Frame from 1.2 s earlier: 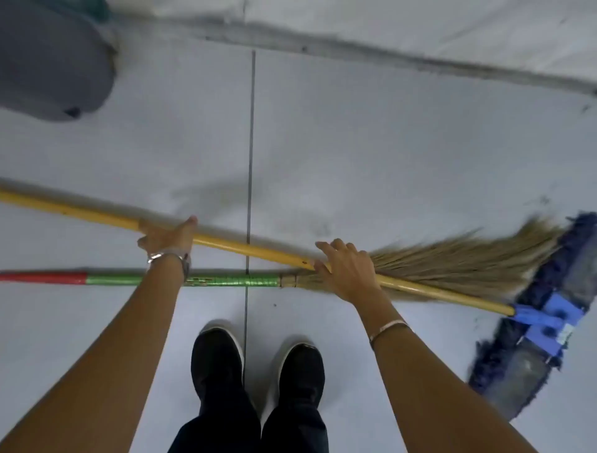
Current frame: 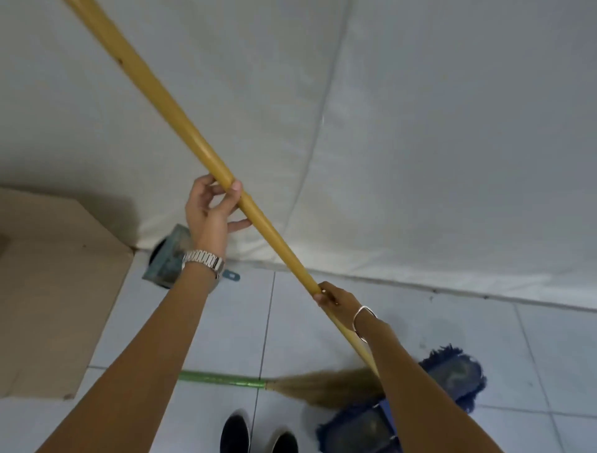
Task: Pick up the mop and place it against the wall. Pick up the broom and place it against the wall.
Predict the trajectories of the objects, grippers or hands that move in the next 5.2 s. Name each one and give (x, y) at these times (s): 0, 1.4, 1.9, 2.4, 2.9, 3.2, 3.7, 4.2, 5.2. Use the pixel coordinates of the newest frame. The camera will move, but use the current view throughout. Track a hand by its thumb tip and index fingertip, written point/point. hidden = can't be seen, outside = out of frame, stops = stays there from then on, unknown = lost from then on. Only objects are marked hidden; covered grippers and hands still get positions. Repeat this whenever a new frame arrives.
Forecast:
blue dust mop with yellow handle: (275, 241) outside outside (36, 75) (19, 77) (35, 70) (10, 77) (11, 214) (11, 214)
right hand: (315, 297)/(314, 299) outside outside outside outside outside outside outside outside/(74, 248)

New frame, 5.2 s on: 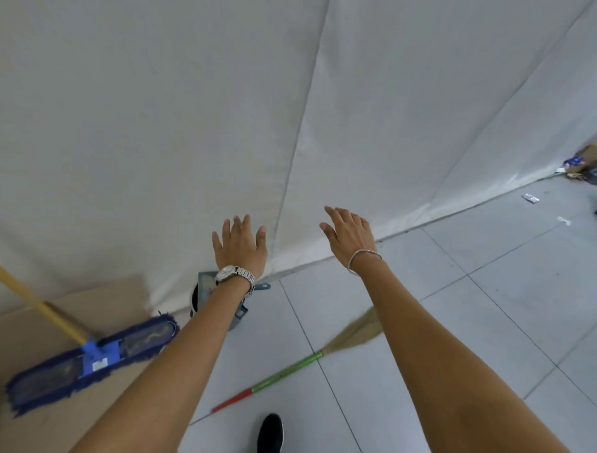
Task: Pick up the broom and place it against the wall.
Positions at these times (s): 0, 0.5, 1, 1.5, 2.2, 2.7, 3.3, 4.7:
grass broom with red and green handle: (312, 358) (312, 358) (312, 358) (303, 356) (274, 278) (262, 205) (124, 224) outside
left hand: (260, 227)/(244, 214) (268, 300)/(256, 300) (264, 369)/(252, 383) (246, 373)/(248, 374) (227, 241)/(224, 239) (221, 89)/(208, 67) outside outside
right hand: (325, 223)/(328, 206) (317, 282)/(317, 275) (299, 352)/(296, 347) (297, 362)/(298, 357) (272, 292)/(277, 284) (244, 238)/(253, 226) (108, 240)/(104, 214) outside

